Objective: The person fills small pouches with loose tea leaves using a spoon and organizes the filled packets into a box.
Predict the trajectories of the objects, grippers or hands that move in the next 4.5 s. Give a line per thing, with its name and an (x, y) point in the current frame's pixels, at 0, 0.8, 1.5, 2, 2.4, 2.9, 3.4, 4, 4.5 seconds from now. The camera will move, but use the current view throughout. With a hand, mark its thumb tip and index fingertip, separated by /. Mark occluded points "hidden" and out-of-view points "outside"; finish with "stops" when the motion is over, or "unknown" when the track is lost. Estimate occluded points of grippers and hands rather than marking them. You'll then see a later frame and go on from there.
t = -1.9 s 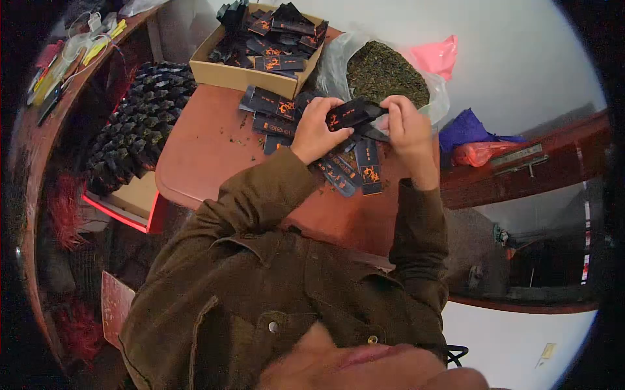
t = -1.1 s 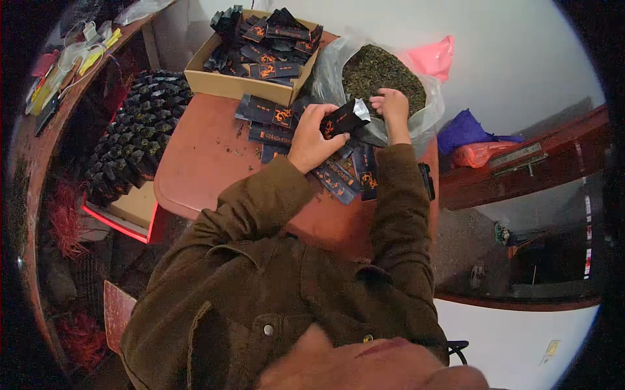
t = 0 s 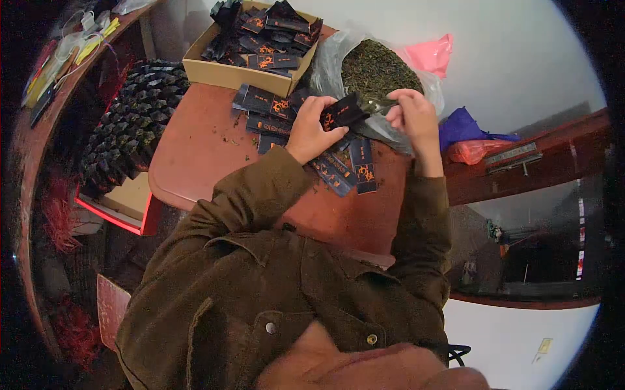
metal spoon: (381, 102) (382, 108) (380, 95) (394, 102) (376, 105) (383, 105) (406, 142) (410, 147) (401, 143)
black tea pouch with orange print: (342, 113) (346, 117) (343, 114) (342, 112) (341, 114) (342, 115) (334, 122) (107, 219) (85, 196)
left hand: (344, 130)/(334, 102) (344, 134)/(337, 108) (343, 131)/(336, 105) (343, 129)/(333, 103) (344, 130)/(333, 105) (344, 132)/(336, 105) (349, 137)/(336, 104) (156, 183)/(129, 164) (99, 191)/(84, 195)
right hand: (401, 96)/(391, 96) (390, 93)/(392, 100) (399, 92)/(392, 92) (419, 98)/(409, 98) (393, 100)/(384, 101) (409, 110)/(402, 104) (425, 153)/(421, 143) (424, 162)/(419, 148) (416, 159)/(410, 146)

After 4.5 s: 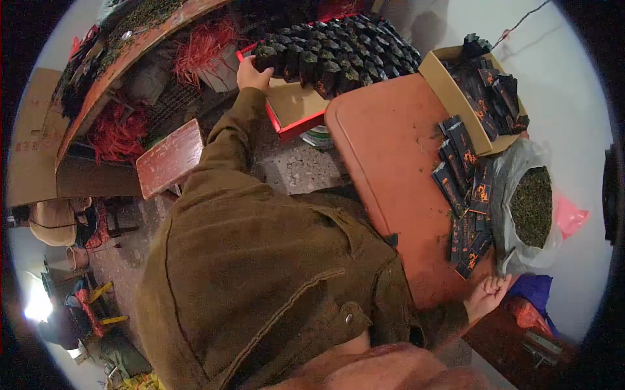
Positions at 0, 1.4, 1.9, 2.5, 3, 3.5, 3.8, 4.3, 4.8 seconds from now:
metal spoon: (507, 263) (503, 256) (505, 255) (504, 253) (503, 256) (500, 253) stops
black tea pouch with orange print: (265, 58) (291, 57) (330, 74) hidden hidden hidden hidden hidden hidden
black tea pouch with orange print: (480, 185) (480, 185) (480, 185) (476, 195) (427, 165) (403, 152) (407, 165) (416, 164) (417, 162)
left hand: (270, 68)/(252, 57) (286, 61)/(272, 44) (462, 174)/(482, 160) (481, 185)/(493, 194) (419, 168)/(449, 183) (414, 152)/(420, 115) (419, 166)/(428, 121) (413, 186)/(423, 165) (425, 181)/(437, 145)

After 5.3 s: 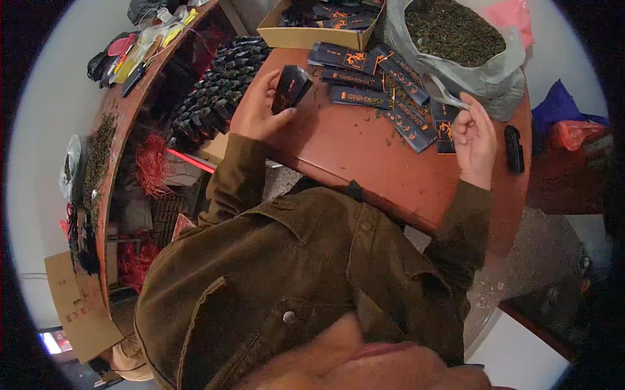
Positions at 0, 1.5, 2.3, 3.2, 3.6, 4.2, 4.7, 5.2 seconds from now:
metal spoon: (443, 95) (439, 103) (440, 105) (476, 94) (478, 42) (456, 32) (461, 37) (452, 58)
black tea pouch with orange print: (291, 91) (403, 98) (409, 100) (418, 68) (415, 72) (405, 62) stops
left hand: (292, 111)/(279, 73) (392, 112)/(402, 77) (401, 111)/(408, 80) (414, 80)/(407, 53) (414, 82)/(404, 55) (405, 72)/(393, 48) stops
right hand: (476, 107)/(464, 95) (471, 108)/(454, 101) (466, 113)/(451, 103) (505, 114)/(497, 103) (490, 43)/(494, 40) (460, 23)/(463, 21) (472, 29)/(472, 31) (462, 40)/(456, 42)

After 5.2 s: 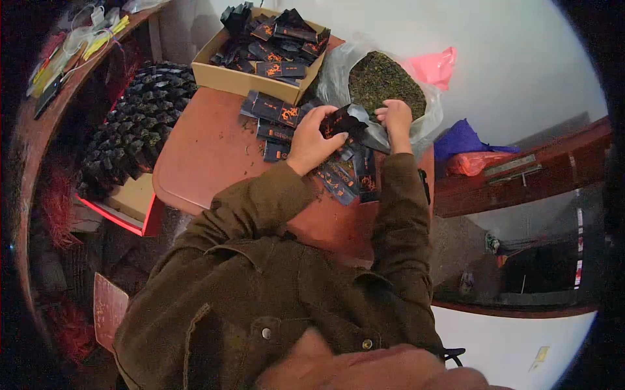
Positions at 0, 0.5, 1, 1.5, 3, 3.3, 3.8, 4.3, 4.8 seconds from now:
metal spoon: (377, 115) (395, 110) (383, 118) (374, 116) (397, 114) (388, 119) (371, 118) (395, 108) (376, 112)
right hand: (391, 101)/(384, 100) (414, 106)/(408, 107) (407, 108)/(398, 109) (391, 110)/(385, 111) (419, 110)/(412, 110) (412, 112)/(403, 112) (388, 113)/(382, 111) (407, 104)/(406, 101) (396, 106)/(388, 103)

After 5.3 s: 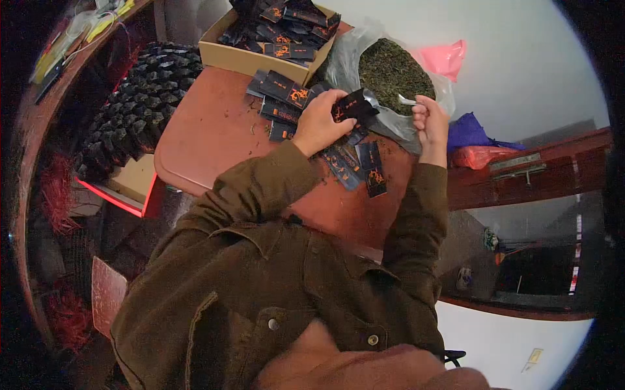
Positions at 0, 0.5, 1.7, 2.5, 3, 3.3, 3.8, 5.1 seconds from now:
metal spoon: (403, 99) (391, 100) (383, 105) (400, 101) (394, 101) (427, 116) (432, 173) (420, 158)
black tea pouch with orange print: (353, 108) (353, 108) (354, 109) (353, 107) (353, 107) (355, 108) (339, 101) (95, 173)
left hand: (352, 120)/(344, 96) (351, 120)/(343, 95) (352, 121)/(344, 96) (352, 121)/(344, 96) (352, 121)/(344, 96) (354, 122)/(346, 95) (340, 122)/(326, 90) (103, 174)/(84, 181)
right hand: (424, 98)/(417, 97) (413, 93)/(404, 93) (406, 94)/(398, 93) (426, 100)/(416, 96) (417, 106)/(412, 98) (455, 130)/(452, 121) (449, 177)/(447, 178) (434, 170)/(429, 168)

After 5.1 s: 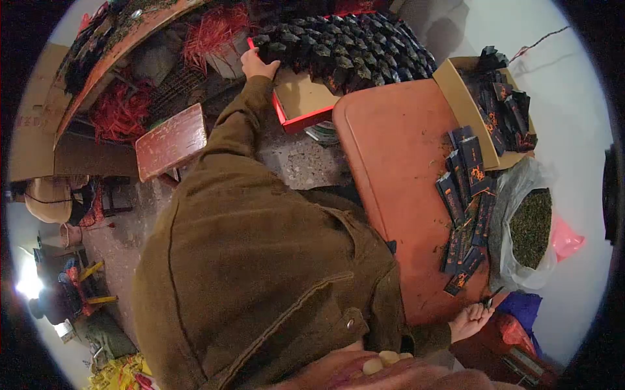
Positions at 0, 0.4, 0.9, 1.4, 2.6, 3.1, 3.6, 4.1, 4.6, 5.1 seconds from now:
black tea pouch with orange print: (270, 53) (271, 52) (272, 50) (272, 49) (276, 46) (289, 43) (283, 44) (281, 46) hidden hidden
left hand: (277, 61)/(255, 48) (277, 61)/(254, 46) (284, 55)/(264, 58) (286, 56)/(265, 56) (285, 54)/(269, 26) (294, 46)/(284, 20) (288, 50)/(278, 22) (287, 55)/(270, 27) (348, 100)/(355, 78) (443, 261)/(461, 258)
right hand: (491, 313)/(491, 308) (492, 309)/(491, 307) (493, 307)/(492, 302) (493, 307)/(492, 301) (490, 303)/(491, 294) (491, 301)/(490, 295) (491, 302)/(490, 297) (491, 304)/(491, 299) (495, 315)/(483, 323) (491, 312)/(484, 319)

